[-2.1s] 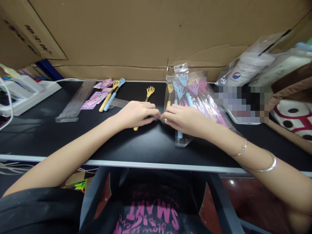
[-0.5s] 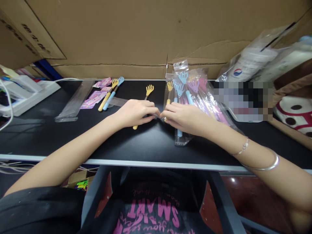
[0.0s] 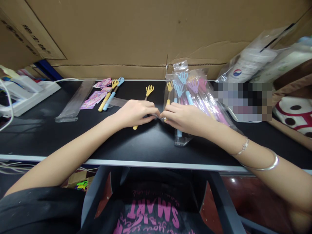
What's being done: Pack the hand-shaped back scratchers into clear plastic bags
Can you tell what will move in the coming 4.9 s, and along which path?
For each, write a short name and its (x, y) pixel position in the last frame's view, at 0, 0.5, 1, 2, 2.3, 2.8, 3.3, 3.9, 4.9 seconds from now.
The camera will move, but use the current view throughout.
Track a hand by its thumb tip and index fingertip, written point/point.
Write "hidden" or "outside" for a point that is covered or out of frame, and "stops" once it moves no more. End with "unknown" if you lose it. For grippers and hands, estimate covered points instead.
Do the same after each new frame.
clear plastic bag: (136, 109) (136, 108) (136, 108) (136, 109) (135, 110) (136, 109) (140, 106) (143, 108) (142, 111)
left hand: (154, 116)/(156, 116) (154, 116)/(156, 115) (154, 116)/(157, 116) (155, 115)/(157, 115) (156, 113)/(158, 113) (156, 111)/(158, 109) (152, 106)/(156, 105) (156, 107)/(155, 107) (163, 113)/(156, 115)
right hand: (166, 119)/(165, 118) (166, 119)/(164, 119) (166, 120)/(164, 119) (167, 118)/(167, 118) (169, 115)/(168, 116) (171, 105)/(169, 107) (177, 96)/(177, 97) (172, 106)/(171, 108) (162, 92)/(161, 94)

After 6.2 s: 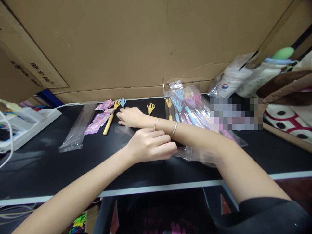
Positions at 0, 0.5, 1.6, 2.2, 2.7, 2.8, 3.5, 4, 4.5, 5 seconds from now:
clear plastic bag: (175, 150) (163, 138) (152, 125) (146, 125) (145, 124) (145, 124) (153, 122) (163, 118) (143, 93) (138, 107)
blue back scratcher: (122, 114) (138, 106) (186, 100) (190, 108) (191, 118) (190, 118) (199, 95) (215, 87) (198, 102) (185, 115)
yellow back scratcher: (149, 115) (149, 115) (149, 115) (149, 115) (149, 115) (149, 115) (149, 115) (149, 115) (153, 130) (152, 129)
left hand: (176, 145)/(165, 148) (171, 137)/(162, 138) (157, 123)/(151, 127) (156, 122)/(149, 125) (155, 122)/(152, 122) (155, 122)/(154, 120) (158, 122)/(156, 122) (160, 124)/(158, 123) (151, 106)/(150, 103) (156, 111)/(154, 115)
right hand: (119, 121)/(121, 119) (139, 109)/(137, 107) (192, 110)/(195, 113) (196, 110)/(201, 117) (195, 123)/(203, 128) (195, 124)/(206, 129) (194, 113)/(190, 108) (198, 102)/(199, 103) (188, 112)/(186, 109) (177, 128)/(179, 124)

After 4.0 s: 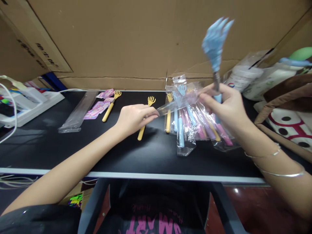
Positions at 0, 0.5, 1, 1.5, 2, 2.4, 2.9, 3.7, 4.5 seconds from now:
clear plastic bag: (161, 110) (143, 82) (136, 96) (142, 119) (125, 101) (140, 120) (137, 118) (117, 111) (116, 113)
blue back scratcher: (216, 81) (198, 96) (182, 108) (185, 109) (185, 108) (181, 111) (186, 106) (177, 117) (174, 127)
left hand: (157, 116)/(156, 116) (149, 96)/(149, 94) (154, 102)/(152, 107) (170, 141)/(169, 141) (161, 124)/(163, 121) (164, 128)/(168, 114) (155, 116)/(157, 115) (146, 107)/(147, 106) (148, 106)/(147, 108)
right hand: (197, 96)/(199, 97) (186, 106)/(184, 103) (173, 121)/(175, 118) (176, 115)/(176, 115) (177, 114)/(175, 111) (174, 120)/(175, 119) (177, 116)/(178, 114) (175, 126)/(172, 121) (177, 133)/(172, 133)

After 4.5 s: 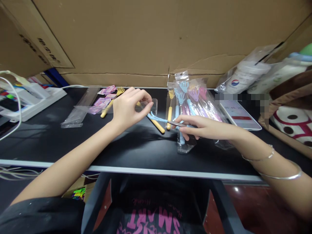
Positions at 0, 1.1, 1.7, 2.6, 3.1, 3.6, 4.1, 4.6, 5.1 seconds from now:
clear plastic bag: (117, 109) (111, 99) (122, 105) (129, 101) (135, 109) (123, 115) (124, 111) (131, 110) (138, 115)
blue back scratcher: (175, 124) (178, 117) (178, 115) (177, 117) (178, 117) (176, 119) (175, 121) (176, 116) (175, 121)
left hand: (150, 102)/(148, 104) (148, 100)/(150, 101) (147, 102)/(153, 102) (146, 107)/(155, 106) (152, 111)/(157, 113) (160, 117)/(166, 116) (163, 122)/(169, 122) (156, 113)/(162, 100) (155, 117)/(164, 115)
right hand: (178, 130)/(173, 130) (178, 122)/(175, 122) (179, 120)/(177, 120) (180, 122)/(177, 122) (179, 123)/(176, 124) (178, 125)/(173, 125) (176, 125)/(171, 125) (178, 123)/(173, 121) (177, 125)/(173, 123)

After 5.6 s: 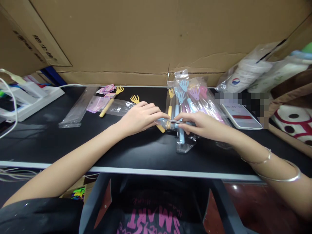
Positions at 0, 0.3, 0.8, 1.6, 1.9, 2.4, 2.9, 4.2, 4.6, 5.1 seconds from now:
clear plastic bag: (136, 114) (130, 114) (130, 116) (135, 114) (136, 113) (136, 116) (136, 117) (136, 118) (135, 118) (134, 116)
left hand: (161, 122)/(166, 117) (162, 121)/(164, 111) (161, 123)/(164, 113) (165, 126)/(170, 113) (154, 117)/(162, 108) (156, 123)/(164, 119) (157, 123)/(162, 119) (158, 124)/(162, 121) (157, 124)/(162, 121) (156, 121)/(160, 117)
right hand: (178, 126)/(173, 124) (178, 122)/(174, 119) (177, 123)/(174, 120) (176, 123)/(175, 118) (178, 122)/(177, 118) (176, 124)/(175, 121) (177, 123)/(178, 121) (176, 124)/(176, 124) (177, 124)/(177, 124) (183, 120)/(185, 120)

